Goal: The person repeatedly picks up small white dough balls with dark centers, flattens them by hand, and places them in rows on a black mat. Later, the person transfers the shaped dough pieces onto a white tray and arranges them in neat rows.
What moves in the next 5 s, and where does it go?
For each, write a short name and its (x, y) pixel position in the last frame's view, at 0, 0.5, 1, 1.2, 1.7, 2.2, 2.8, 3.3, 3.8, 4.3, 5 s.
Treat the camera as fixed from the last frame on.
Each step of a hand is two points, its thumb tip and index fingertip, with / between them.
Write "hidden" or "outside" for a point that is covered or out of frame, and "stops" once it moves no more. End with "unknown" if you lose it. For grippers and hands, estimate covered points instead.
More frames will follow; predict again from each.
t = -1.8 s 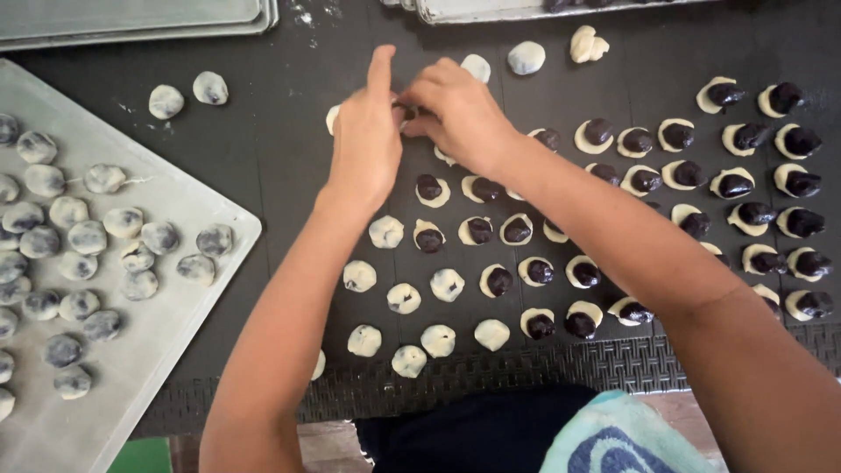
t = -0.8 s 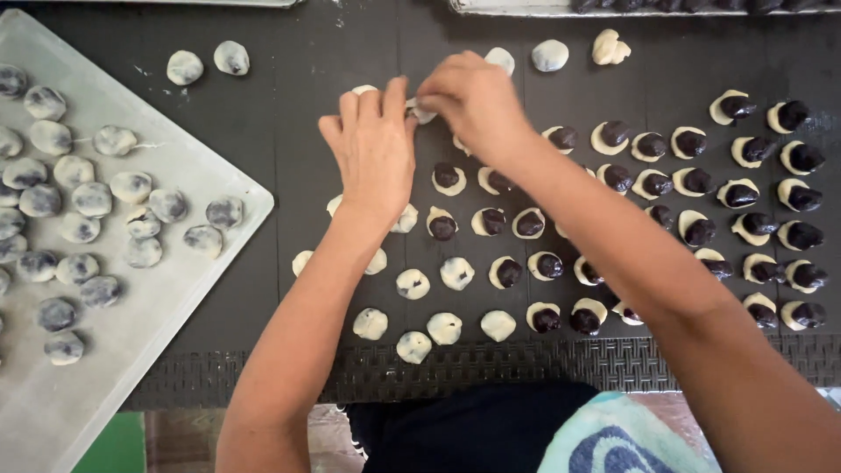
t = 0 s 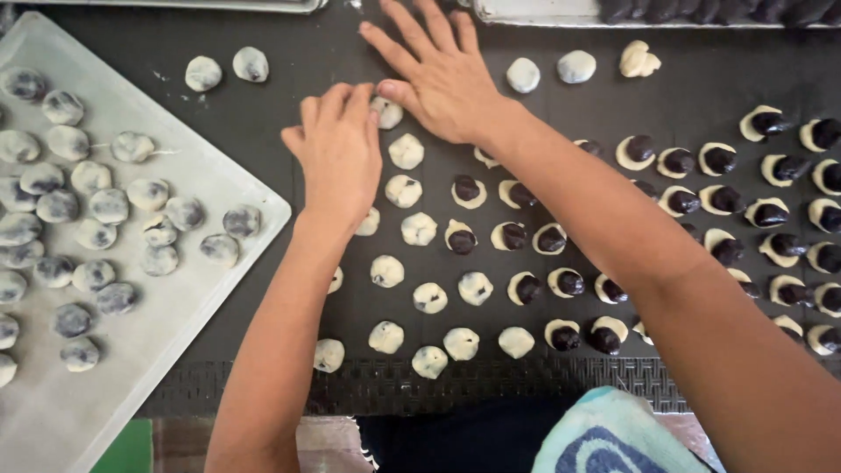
white filled dough ball: (386, 112) (393, 111) (375, 61) (374, 73) stops
white filled dough ball: (445, 120) (446, 118) (414, 44) (421, 49) stops
dough piece with dark filling: (485, 156) (485, 156) (485, 156) (485, 156) (499, 152) (510, 160) (516, 148) (499, 142) (486, 138) (484, 142) (480, 148)
left hand: (373, 117)/(374, 92) (391, 128)/(385, 99) (353, 86)/(371, 51) (426, 138)/(431, 133) (499, 171)/(503, 139) (502, 170)/(509, 162) (507, 134)/(505, 133) (459, 164)/(490, 98) (464, 164)/(473, 160) (466, 200)/(462, 180) (470, 213)/(474, 199)
right hand: (381, 81)/(369, 27) (447, 127)/(446, 105) (440, 57)/(436, 52) (496, 91)/(483, 94) (512, 151)/(505, 153) (516, 169)/(527, 162) (530, 166)/(532, 136) (486, 142)/(499, 148) (490, 146)/(497, 145) (420, 109)/(407, 51) (485, 217)/(470, 225)

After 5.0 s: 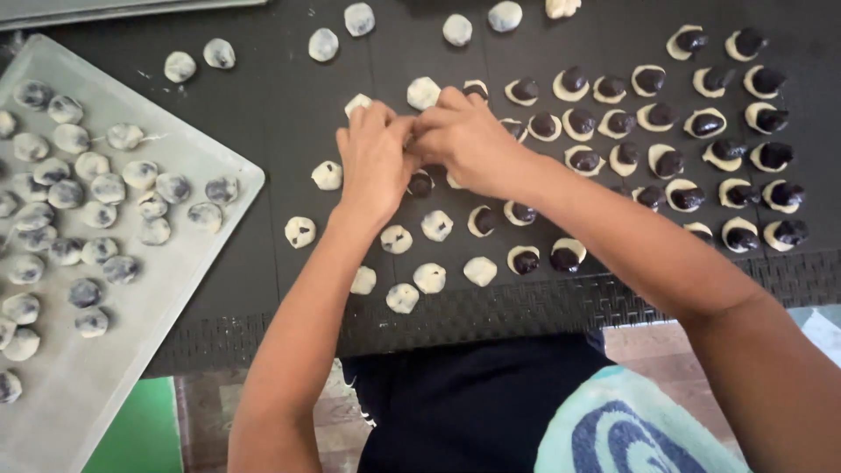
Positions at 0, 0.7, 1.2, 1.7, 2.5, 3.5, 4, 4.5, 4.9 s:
dough piece with dark filling: (411, 138) (421, 126) (424, 147) stops
left hand: (415, 148)/(415, 134) (429, 133)/(424, 141) (412, 128)/(421, 132) (402, 155)/(397, 125) (405, 161)/(413, 154) (415, 195)/(400, 164) (410, 201)/(412, 182) (412, 180)/(423, 170) (413, 185)/(424, 184)
right hand: (425, 146)/(415, 157) (408, 147)/(422, 129) (415, 145)/(422, 141) (424, 151)/(424, 128) (420, 147)/(430, 147) (410, 170)/(416, 176) (418, 187)/(423, 189) (412, 180)/(414, 183) (419, 204)/(433, 198)

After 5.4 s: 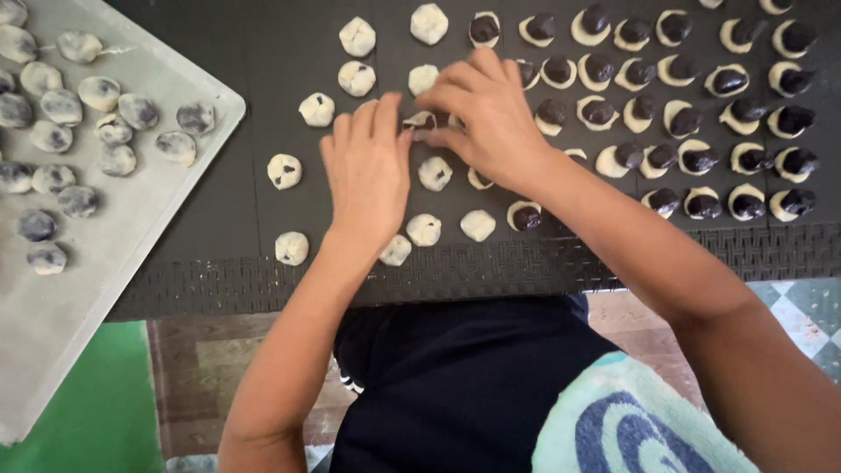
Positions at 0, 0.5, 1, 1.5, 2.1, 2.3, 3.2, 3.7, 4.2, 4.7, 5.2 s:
dough piece with dark filling: (480, 179) (480, 179) (480, 179) (480, 179) (494, 163) (488, 181) (494, 180) (488, 185) (478, 178) stops
left hand: (403, 136)/(402, 102) (407, 136)/(416, 127) (408, 132)/(415, 127) (361, 161)/(365, 138) (495, 183)/(487, 172) (484, 191)/(478, 172) (516, 202)/(507, 203) (499, 167)/(507, 168) (474, 191)/(484, 155) (477, 189)/(484, 174) (475, 198)/(487, 184)
right hand: (427, 138)/(427, 105) (418, 129)/(428, 129) (420, 129)/(432, 126) (348, 80)/(342, 46) (488, 153)/(485, 149) (486, 162)/(496, 166) (508, 203)/(532, 189) (507, 192)/(505, 180) (489, 181)/(500, 165) (486, 168)/(506, 186) (491, 180)/(505, 186)

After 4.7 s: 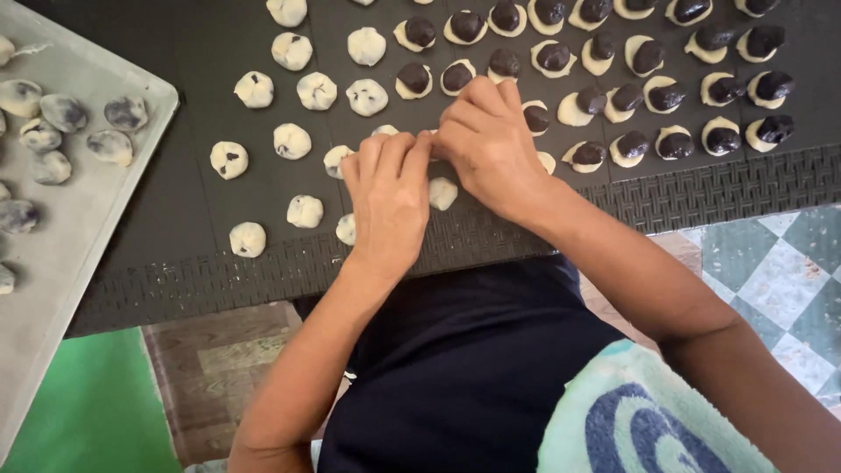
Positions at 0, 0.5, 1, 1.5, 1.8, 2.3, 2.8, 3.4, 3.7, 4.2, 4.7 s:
left hand: (421, 152)/(426, 135) (420, 162)/(430, 146) (441, 186)/(441, 164) (496, 195)/(484, 161) (492, 193)/(484, 170) (504, 189)/(498, 186) (496, 172)/(497, 163) (484, 182)/(509, 141) (491, 184)/(482, 177) (487, 206)/(486, 180) (469, 196)/(474, 190)
right hand: (428, 128)/(451, 146) (438, 142)/(453, 146) (393, 77)/(400, 72) (493, 165)/(499, 167) (500, 202)/(498, 176) (502, 199)/(510, 163) (518, 197)/(518, 168) (493, 180)/(503, 182) (493, 194)/(512, 190) (487, 193)/(498, 194) (476, 160)/(490, 160)

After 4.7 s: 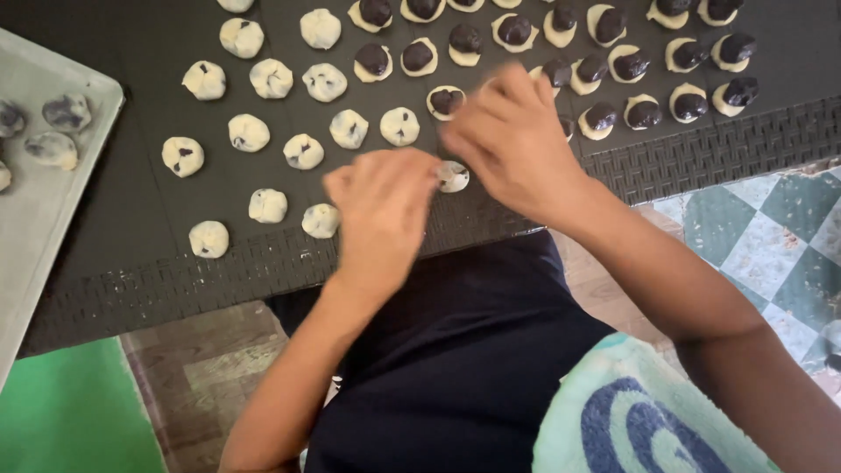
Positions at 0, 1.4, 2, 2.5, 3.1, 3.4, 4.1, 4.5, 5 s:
dough piece with dark filling: (445, 101) (448, 118) (451, 97) (453, 103) (449, 102) (445, 100) (456, 105) stops
dough piece with dark filling: hidden hidden hidden hidden hidden hidden (512, 135) (512, 135) (531, 131)
left hand: (429, 172)/(436, 166) (436, 100)/(444, 79) (454, 65)/(467, 54) (440, 100)/(458, 19) (439, 101)/(440, 83) (432, 98)/(438, 79) (403, 90)/(404, 57) (455, 124)/(451, 68) (510, 161)/(513, 123)
right hand: (437, 136)/(451, 134) (453, 95)/(458, 95) (464, 58)/(464, 51) (449, 108)/(456, 89) (442, 105)/(473, 94) (444, 92)/(455, 103) (394, 52)/outside (435, 6)/outside (531, 109)/(531, 104)

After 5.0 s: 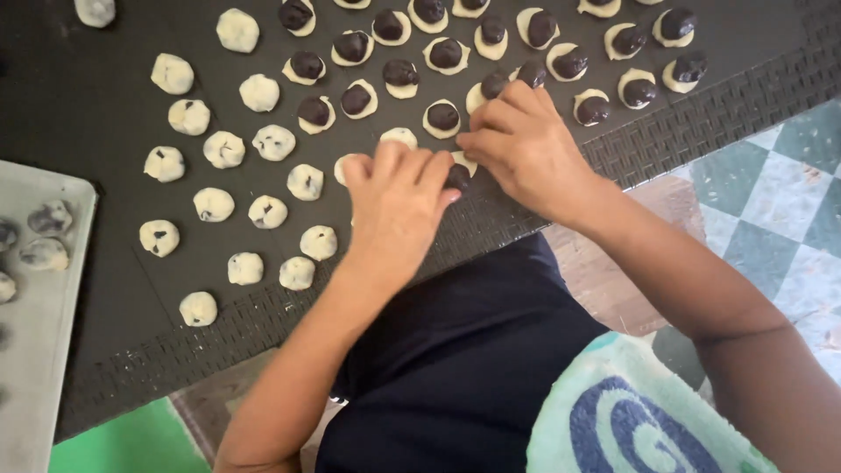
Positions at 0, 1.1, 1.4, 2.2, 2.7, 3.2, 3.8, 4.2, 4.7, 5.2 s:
dough piece with dark filling: (460, 171) (467, 179) (474, 181) (480, 182) (460, 178) (458, 189) (457, 190) (453, 184) (449, 193) (449, 193)
left hand: (455, 194)/(445, 163) (456, 188)/(465, 149) (479, 177)/(469, 191) (470, 171)/(482, 145) (452, 182)/(455, 151) (448, 195)/(452, 181) (452, 195)/(455, 191) (459, 190)/(452, 183) (376, 167)/(377, 134) (443, 139)/(441, 133)
right hand: (463, 143)/(462, 138) (464, 175)/(470, 171) (464, 198)/(478, 147) (476, 187)/(476, 186) (467, 177)/(473, 181) (450, 176)/(463, 185) (455, 187)/(465, 188) (459, 185)/(463, 188) (403, 124)/(391, 116) (444, 103)/(443, 105)

